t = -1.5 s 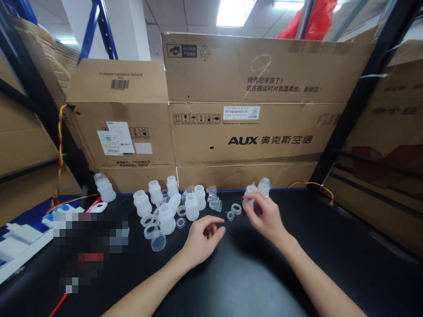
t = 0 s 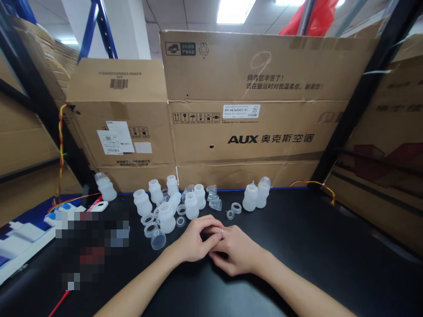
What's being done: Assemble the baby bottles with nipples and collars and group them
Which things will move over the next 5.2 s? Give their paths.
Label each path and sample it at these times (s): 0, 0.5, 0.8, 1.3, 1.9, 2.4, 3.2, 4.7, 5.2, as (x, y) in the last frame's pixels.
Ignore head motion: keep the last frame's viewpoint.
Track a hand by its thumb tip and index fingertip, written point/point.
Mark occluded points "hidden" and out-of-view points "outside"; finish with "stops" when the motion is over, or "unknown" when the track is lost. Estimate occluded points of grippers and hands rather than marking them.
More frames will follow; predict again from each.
translucent collar ring: (236, 208) (236, 208) (236, 208) (236, 208) (236, 208) (229, 215) (217, 226) (225, 224) (216, 223)
clear silicone nipple: (230, 214) (230, 214) (230, 214) (230, 214) (230, 214) (228, 214) (214, 226) (221, 226) (216, 224)
left hand: (221, 236)/(225, 232) (221, 236)/(226, 235) (221, 236)/(225, 228) (222, 237)/(225, 236) (225, 238)/(227, 231) (215, 223)/(217, 214) (214, 230)/(219, 228) (221, 232)/(226, 219) (218, 221)/(219, 220)
right hand: (215, 256)/(213, 256) (215, 257)/(216, 257) (214, 256)/(211, 257) (218, 257)/(220, 257) (215, 257)/(216, 258) (228, 215)/(222, 206) (219, 224)/(216, 224) (224, 225)/(222, 215) (216, 220)/(215, 221)

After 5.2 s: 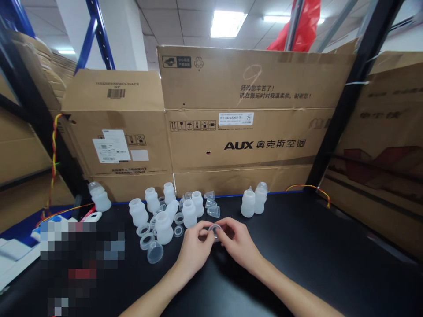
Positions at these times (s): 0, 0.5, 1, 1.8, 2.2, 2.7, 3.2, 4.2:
frosted baby bottle: (189, 214) (189, 214) (189, 214) (188, 213) (215, 238) (217, 243) (216, 239) (207, 234)
translucent collar ring: (215, 232) (212, 228) (211, 232) (225, 216) (223, 221) (220, 227) (216, 224) (219, 230)
clear silicone nipple: (215, 233) (212, 230) (210, 231) (224, 213) (222, 219) (219, 225) (216, 219) (225, 229)
left hand: (218, 230)/(218, 228) (212, 229)/(214, 221) (214, 227)/(207, 214) (197, 214)/(185, 200) (217, 229)/(215, 218) (225, 241)/(224, 225) (224, 238)/(221, 221) (217, 240)/(214, 218)
right hand: (215, 229)/(214, 230) (217, 226)/(207, 227) (212, 243)/(205, 227) (224, 221)/(220, 212) (220, 227)/(218, 213) (219, 236)/(214, 223) (221, 228)/(225, 228) (221, 235)/(220, 209)

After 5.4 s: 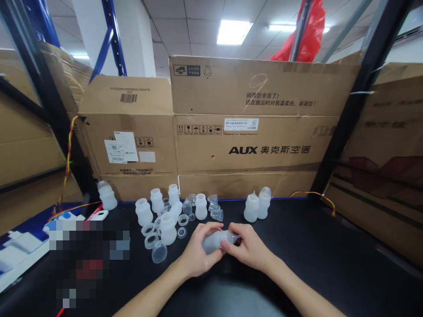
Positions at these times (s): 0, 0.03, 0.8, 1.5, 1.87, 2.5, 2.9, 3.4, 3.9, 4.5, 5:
frosted baby bottle: (213, 241) (213, 241) (237, 222) (227, 225) (217, 234) (217, 236) (210, 234) (211, 233) (209, 236) (208, 242) (209, 242)
translucent collar ring: (227, 238) (227, 238) (238, 210) (228, 214) (217, 223) (217, 224) (215, 222) (219, 228) (218, 234) (217, 241) (215, 239)
clear silicone nipple: (235, 238) (235, 238) (239, 204) (229, 209) (218, 217) (218, 219) (217, 217) (225, 226) (225, 233) (224, 241) (222, 237)
clear dome cap: (217, 215) (217, 215) (217, 215) (217, 215) (217, 215) (224, 216) (229, 218) (226, 225) (227, 233) (226, 241) (223, 237)
left hand: (223, 251)/(222, 227) (224, 251)/(222, 227) (217, 243)/(220, 230) (218, 244)/(215, 220) (224, 249)/(220, 221) (220, 233)/(218, 219) (218, 230)/(215, 220) (217, 237)/(217, 223) (219, 246)/(219, 230) (214, 252)/(211, 234) (218, 254)/(219, 244)
right hand: (220, 243)/(234, 245) (220, 241)/(235, 245) (237, 214)/(240, 205) (221, 228)/(223, 222) (232, 220)/(223, 215) (225, 223)/(229, 218) (226, 219)/(228, 211) (223, 227)/(223, 221) (224, 240)/(222, 230) (223, 247)/(218, 238) (220, 243)/(221, 237)

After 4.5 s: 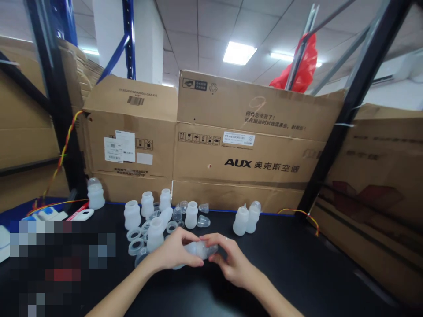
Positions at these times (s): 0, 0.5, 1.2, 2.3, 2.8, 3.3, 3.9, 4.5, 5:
frosted baby bottle: (194, 251) (195, 251) (200, 252) (203, 251) (206, 243) (244, 240) (248, 235) stops
frosted baby bottle: (191, 215) (191, 215) (191, 215) (191, 215) (191, 215) (191, 215) (191, 214) (200, 230) (201, 226)
translucent collar ring: (203, 251) (202, 249) (204, 251) (208, 250) (217, 237) (249, 228) stops
clear silicone nipple: (210, 251) (208, 247) hidden (216, 247) (224, 234) (251, 222) stops
clear dome cap: (212, 251) (210, 247) hidden (217, 247) (226, 233) (251, 221) (252, 222) stops
left hand: (199, 262)/(198, 243) (202, 265)/(205, 254) (202, 261)/(207, 245) (213, 265)/(210, 230) (212, 261)/(208, 227) (193, 232)/(194, 226) (192, 225)/(192, 206) (198, 236)/(195, 215) (189, 236)/(188, 220)
right hand: (208, 257)/(204, 248) (206, 253)/(208, 247) (207, 240)/(214, 256) (208, 242)/(208, 237) (218, 228)/(223, 230) (242, 219)/(249, 222) (225, 228)/(227, 226) (213, 238)/(206, 215) (210, 229)/(207, 222)

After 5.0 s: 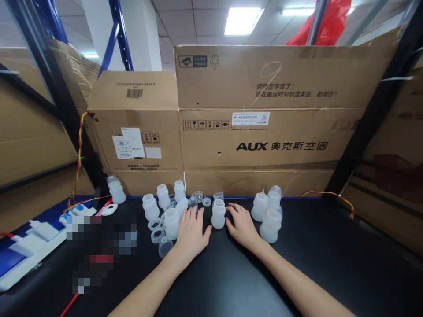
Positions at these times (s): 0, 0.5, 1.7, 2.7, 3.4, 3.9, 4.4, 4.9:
frosted baby bottle: (218, 214) (217, 212) (228, 203) stops
translucent collar ring: hidden hidden (219, 220) (212, 227) (215, 222) (213, 218) (212, 220) (213, 222)
left hand: (208, 225)/(205, 210) (200, 220)/(207, 217) (213, 222)/(216, 221) (210, 217)/(213, 216) (217, 217)/(217, 217) (215, 214)/(215, 212) (214, 213)/(215, 213) (215, 213)/(218, 218)
right hand: (228, 217)/(224, 210) (218, 219)/(223, 206) (220, 226)/(214, 213) (216, 233)/(212, 216) (217, 226)/(215, 213) (220, 226)/(217, 211) (219, 222)/(217, 215) (219, 223)/(217, 224)

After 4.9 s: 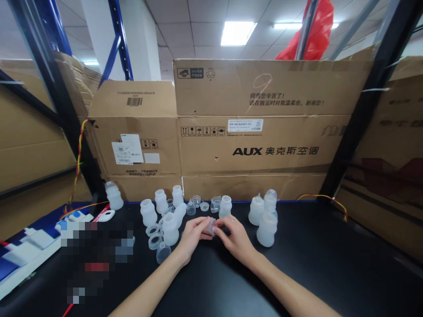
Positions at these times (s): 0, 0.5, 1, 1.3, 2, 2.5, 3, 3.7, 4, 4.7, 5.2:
left hand: (212, 218)/(216, 223) (217, 225)/(217, 223) (220, 229)/(215, 231) (222, 232)/(218, 232) (215, 228)/(216, 229) (210, 222)/(210, 222) (211, 222)/(205, 224) (216, 228)/(216, 221) (215, 224)/(221, 224) (213, 220)/(213, 215) (213, 219)/(211, 216)
right hand: (216, 228)/(215, 229) (218, 230)/(215, 225) (218, 229)/(223, 234) (220, 231)/(224, 233) (218, 231)/(222, 234) (214, 236)/(213, 234) (213, 237)/(212, 235) (219, 230)/(217, 224) (225, 224)/(219, 220) (229, 219)/(233, 204) (226, 216)/(233, 203)

